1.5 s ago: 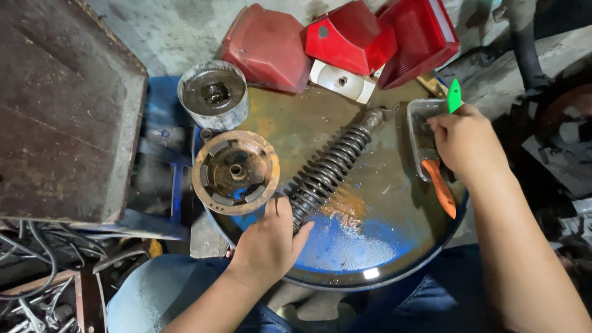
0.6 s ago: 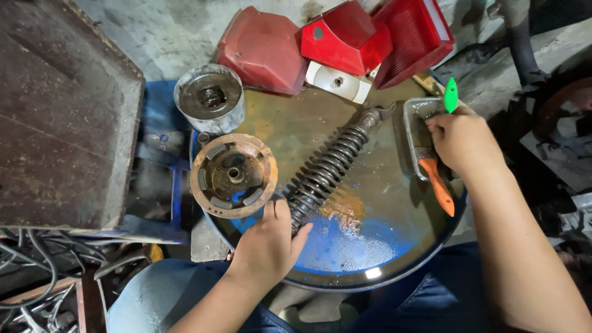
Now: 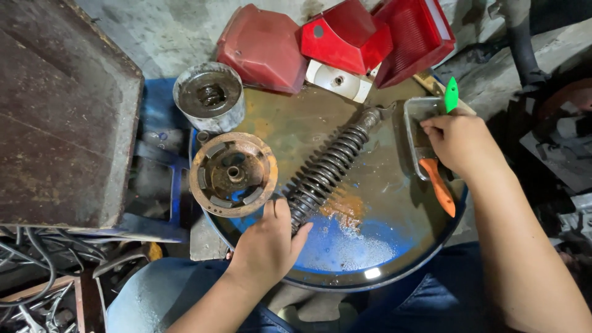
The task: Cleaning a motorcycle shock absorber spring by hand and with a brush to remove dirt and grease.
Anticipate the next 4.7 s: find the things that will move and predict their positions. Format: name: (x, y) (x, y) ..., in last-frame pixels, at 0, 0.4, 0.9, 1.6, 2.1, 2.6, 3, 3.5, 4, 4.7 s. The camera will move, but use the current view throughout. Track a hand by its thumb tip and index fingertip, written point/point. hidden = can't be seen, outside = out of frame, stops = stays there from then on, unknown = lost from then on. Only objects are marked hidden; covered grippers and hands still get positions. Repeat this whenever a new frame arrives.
small toothbrush-style scrub brush: (425, 126) (383, 144) (348, 161) (364, 151) (374, 145) (390, 133) (366, 144) (390, 130) (390, 127) (331, 192)
left hand: (310, 228)/(283, 220) (311, 229)/(283, 221) (311, 230)/(282, 225) (311, 229)/(282, 225) (312, 229)/(284, 224) (312, 229)/(285, 222) (315, 231)/(285, 219) (316, 229)/(286, 215) (318, 230)/(286, 206) (317, 229)/(287, 206)
right hand: (431, 127)/(422, 127) (375, 151)/(372, 142) (346, 165)/(345, 160) (357, 151)/(360, 150) (361, 147)/(363, 144) (376, 136)/(377, 134) (354, 147)/(356, 142) (376, 133)/(377, 127) (376, 130)/(379, 128) (329, 199)/(327, 193)

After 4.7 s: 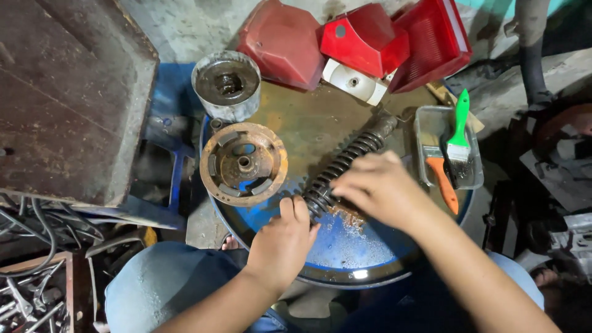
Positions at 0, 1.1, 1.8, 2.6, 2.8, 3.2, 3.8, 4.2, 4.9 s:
small toothbrush-style scrub brush: (339, 191) (351, 176) (396, 139) (348, 182) (399, 139) (395, 139) (400, 136) (378, 154) (393, 148)
right hand: (336, 197)/(335, 191) (347, 178)/(350, 181) (381, 144)/(389, 141) (341, 187)/(345, 180) (383, 144)/(394, 140) (378, 142)/(389, 139) (376, 144)/(388, 140) (360, 159)/(369, 154) (373, 154)/(382, 151)

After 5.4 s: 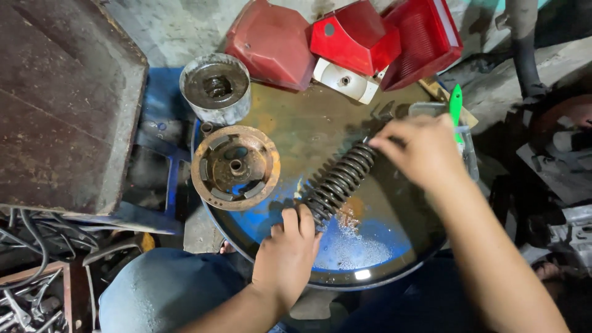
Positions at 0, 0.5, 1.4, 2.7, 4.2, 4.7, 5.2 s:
small toothbrush-style scrub brush: (388, 141) (384, 146) (364, 159) (382, 151) (399, 136) (394, 137) (390, 145)
left hand: (321, 236)/(299, 206) (322, 234)/(298, 206) (322, 234)/(299, 206) (323, 236)/(299, 207) (322, 235)/(298, 205) (322, 234)/(298, 204) (327, 236)/(299, 220)
right hand: (371, 147)/(383, 142) (367, 151)/(381, 146) (345, 171)/(357, 165) (362, 157)/(374, 149) (380, 139)/(396, 136) (374, 141)/(389, 136) (371, 152)/(386, 143)

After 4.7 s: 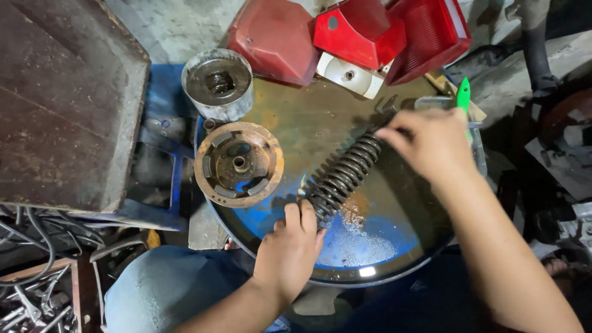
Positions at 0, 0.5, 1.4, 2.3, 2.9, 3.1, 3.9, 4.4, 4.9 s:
small toothbrush-style scrub brush: (400, 132) (395, 141) (378, 164) (362, 179) (381, 143) (374, 149) (382, 138) (390, 132) (383, 141)
left hand: (326, 231)/(301, 201) (332, 233)/(303, 218) (332, 231)/(306, 219) (333, 231)/(309, 214) (334, 234)/(316, 212) (334, 234)/(320, 200) (334, 234)/(320, 205) stops
right hand: (378, 136)/(394, 131) (375, 148)/(391, 139) (358, 170)/(372, 166) (339, 183)/(361, 174) (368, 134)/(382, 142) (360, 139)/(374, 150) (370, 130)/(380, 137) (380, 123)/(389, 134) (370, 134)/(383, 143)

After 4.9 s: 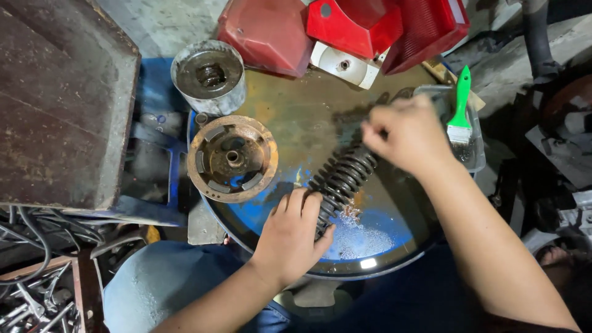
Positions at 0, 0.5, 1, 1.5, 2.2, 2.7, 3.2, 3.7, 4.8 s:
black coil-spring shock absorber: (349, 174) (349, 176) (348, 175) (348, 176) (349, 174) (348, 170) (345, 171) (337, 167) (326, 156)
small toothbrush-style scrub brush: (379, 132) (366, 142) (366, 140) (365, 145) (396, 120) (391, 129) (384, 131) (375, 140) (352, 149)
left hand: (331, 228)/(318, 201) (331, 228)/(319, 203) (330, 228)/(320, 202) (331, 228)/(320, 203) (330, 227)/(318, 200) (331, 226)/(317, 201) (330, 225)/(314, 200) (321, 215)/(305, 195) (308, 203)/(290, 170)
right hand: (366, 126)/(380, 134) (357, 138)/(369, 148) (358, 133)/(371, 145) (357, 139)/(372, 151) (401, 106)/(401, 119) (385, 120)/(387, 129) (380, 123)/(379, 129) (362, 130)/(378, 141) (338, 134)/(355, 149)

